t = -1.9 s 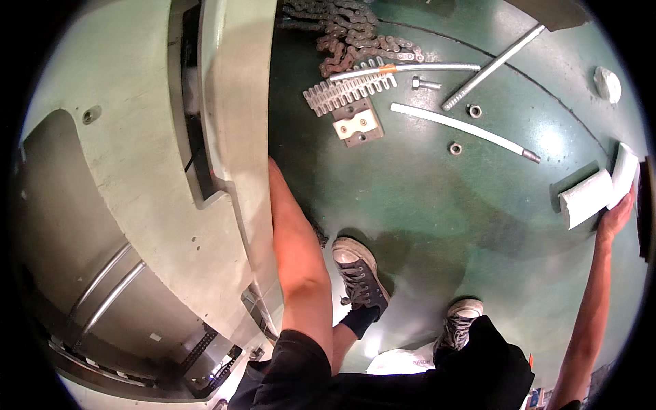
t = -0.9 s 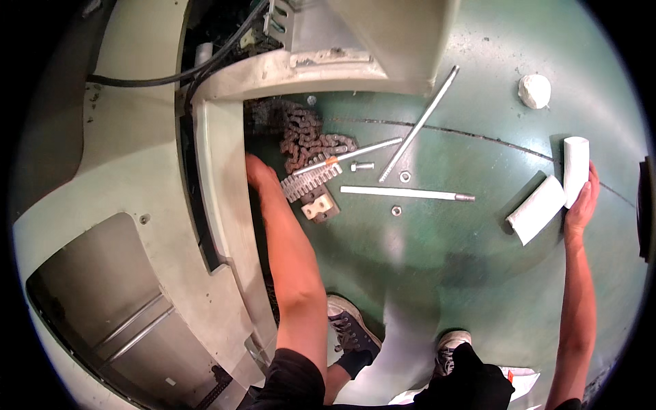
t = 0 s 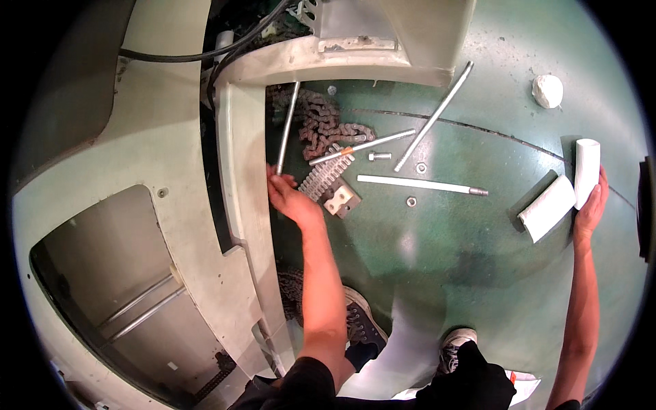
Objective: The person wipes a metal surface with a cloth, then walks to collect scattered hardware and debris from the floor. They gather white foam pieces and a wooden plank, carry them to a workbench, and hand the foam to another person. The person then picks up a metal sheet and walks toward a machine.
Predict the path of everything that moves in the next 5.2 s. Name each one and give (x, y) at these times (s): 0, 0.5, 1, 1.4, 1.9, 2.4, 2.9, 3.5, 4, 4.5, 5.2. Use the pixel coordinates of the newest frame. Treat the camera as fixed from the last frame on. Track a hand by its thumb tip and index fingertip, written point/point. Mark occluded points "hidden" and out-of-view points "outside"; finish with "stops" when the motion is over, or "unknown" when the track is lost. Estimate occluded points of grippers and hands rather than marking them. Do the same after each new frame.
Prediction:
thick silver metal rod: (289, 128) (285, 133) hidden hidden hidden hidden (323, 125) (583, 176) (427, 201) (544, 180) hidden
left hand: (278, 176)/(268, 167) (295, 184)/(298, 182) (248, 133)/(243, 133) (304, 90)/(298, 83) (251, 124)/(248, 123) (254, 87)/(247, 89) (314, 160)/(312, 148) (547, 195)/(563, 169) (389, 253)/(392, 236) (490, 253)/(501, 225) (573, 135)/(570, 120)
right hand: (598, 185)/(598, 168) (600, 187)/(598, 170) (599, 188)/(598, 172) (594, 187)/(592, 172) (595, 186)/(593, 170) (594, 186)/(591, 173) (595, 187)/(593, 173) (571, 175)/(581, 172) (578, 180)/(582, 172) (516, 220)/(501, 213) unknown

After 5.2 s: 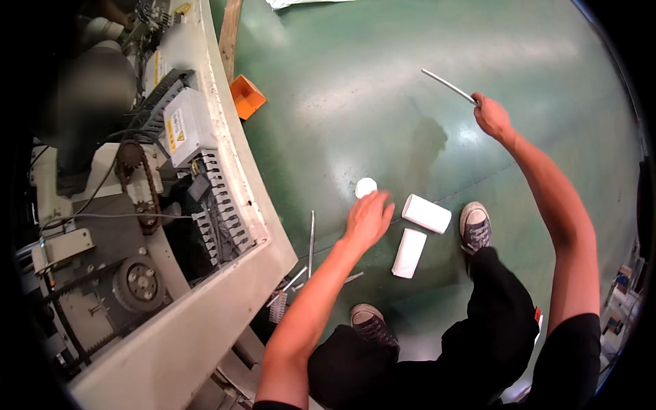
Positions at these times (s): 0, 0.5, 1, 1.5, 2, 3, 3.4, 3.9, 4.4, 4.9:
thick silver metal rod: (451, 87) (425, 79) stops
orange plastic bin: (246, 97) (239, 96) (365, 67) stops
long wooden plank: (230, 31) (230, 31) (230, 31) (215, 71) (254, 42) (416, 71) (399, 131) (360, 145) (313, 144) (381, 142)
left hand: (390, 205)/(386, 195) (261, 94)/(235, 101) (303, 107)/(298, 105) (227, 166)/(209, 184) (284, 101)/(253, 104) (467, 129)/(436, 133) (415, 128)/(408, 131) (314, 141)/(307, 140) (309, 145)/(308, 143) (378, 149)/(375, 147)
right hand: (479, 108)/(474, 99) (390, 44)/(400, 29) (400, 45)/(407, 30) (400, 44)/(405, 29) (401, 46)/(407, 31) (508, 134)/(495, 96) (528, 176)/(518, 141) (425, 170)/(407, 134) (374, 155)/(338, 125) (493, 158)/(472, 126)

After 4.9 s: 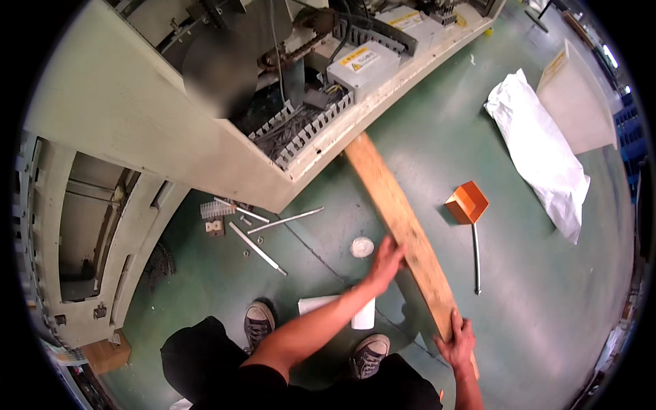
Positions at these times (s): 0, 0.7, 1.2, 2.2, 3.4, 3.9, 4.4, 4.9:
long wooden plank: (413, 244) (410, 221) (412, 241) (410, 240) (424, 279) (505, 263) (489, 283) (489, 285)
dark reddish-brown beam: hidden (385, 119) (421, 135) (421, 135) (421, 135) (421, 135) (421, 135) (415, 125)
crumpled white sheet with blue strips: hidden hidden hidden hidden (389, 149) (402, 168) (398, 174) (395, 280)
left hand: (404, 244)/(403, 240) (412, 227)/(404, 217) (404, 231)/(406, 230) (392, 221)/(385, 206) (431, 301)/(434, 298) (476, 264)/(475, 241) (399, 186)/(395, 171) (363, 240)/(352, 215)
right hand: (437, 340)/(456, 310) (439, 318)/(455, 281) (425, 343)/(449, 313) (432, 353)/(449, 322) outside/(470, 386) (421, 409)/(445, 401) (465, 332)/(484, 323) (403, 160)/(423, 145)

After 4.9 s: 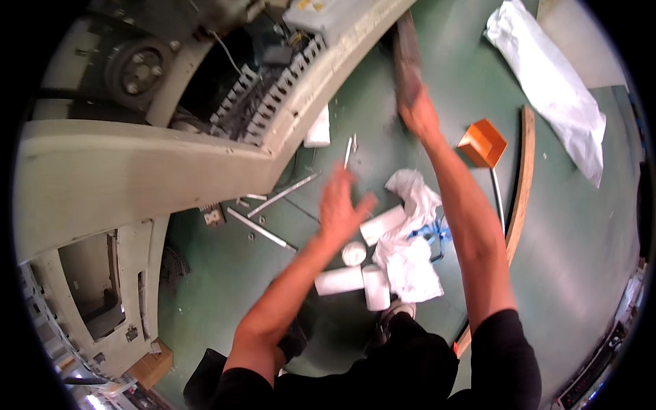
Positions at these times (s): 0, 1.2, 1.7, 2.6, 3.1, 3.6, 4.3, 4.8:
white paper roll: (339, 281) (339, 296) (343, 292) (333, 245) (345, 248) (380, 254) hidden hidden
small round white paper wad: (354, 253) (354, 253) (354, 253) (324, 231) hidden hidden hidden hidden
white paper roll: (318, 128) (351, 277) (347, 273) hidden hidden hidden hidden hidden
white paper roll: (382, 224) (470, 226) (407, 264) (360, 296) (407, 218) (478, 237) hidden hidden
crumpled white sheet with blue strips: (412, 241) (422, 251) (417, 280) (333, 304) (372, 230) (425, 242) hidden hidden
left hand: (371, 200)/(353, 175) (326, 309)/(342, 283) (333, 305)/(341, 264) (337, 263)/(320, 211) (352, 232)/(347, 212) (389, 236)/(388, 219) unknown
right hand: (402, 102)/(421, 82) (466, 250)/(480, 230) (407, 281)/(415, 261) (362, 314)/(368, 289) (402, 242)/(394, 219) (455, 273)/(445, 240) unknown

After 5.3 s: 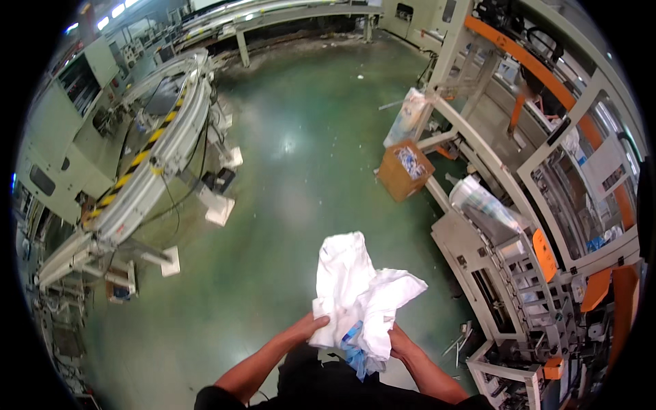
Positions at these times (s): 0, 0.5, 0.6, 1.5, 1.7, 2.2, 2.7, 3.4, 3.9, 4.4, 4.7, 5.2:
white paper roll: (323, 323) (267, 208) (258, 192) (336, 79) (346, 69) (384, 46) (454, 36) (483, 50) hidden hidden hidden hidden
crumpled white sheet with blue strips: (374, 313) (302, 193) (294, 172) (357, 64) (367, 58) (401, 40) (461, 32) (498, 65) hidden hidden hidden hidden
left hand: (333, 319)/(336, 311) (268, 191)/(276, 197) (260, 172)/(271, 177) (339, 61)/(342, 70) (350, 56)/(352, 63) (388, 36)/(392, 41) (453, 23)/(459, 30) (485, 39)/(483, 42) (444, 20)/(445, 25) (406, 62)/(404, 65) (396, 78)/(395, 81) (346, 94)/(348, 100)
right hand: (376, 331)/(368, 320) (309, 189)/(301, 186) (302, 163)/(295, 163) (358, 54)/(357, 58) (371, 50)/(369, 52) (402, 36)/(402, 38) (461, 36)/(465, 40) (504, 60)/(510, 64) (448, 19)/(450, 20) (336, 85)/(335, 85) (335, 73)/(332, 77) (292, 91)/(293, 92)

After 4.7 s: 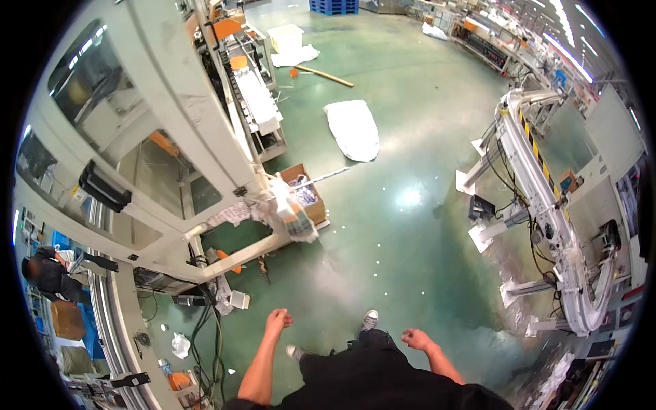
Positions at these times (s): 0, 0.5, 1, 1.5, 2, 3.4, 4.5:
long wooden plank: (324, 75) (324, 75) (324, 75) (324, 75) (324, 75) (325, 62) (312, 21)
left hand: (287, 312)/(289, 313) (388, 242)/(382, 241) (406, 154)/(402, 159) (372, 148)/(369, 153) (360, 73)/(360, 78) (332, 59)/(325, 63) (308, 22)/(312, 24)
right hand: (404, 338)/(405, 335) (462, 253)/(459, 256) (457, 230)/(457, 235) (454, 100)/(453, 102) (432, 107)/(433, 110) (358, 72)/(362, 73) (343, 16)/(341, 15)

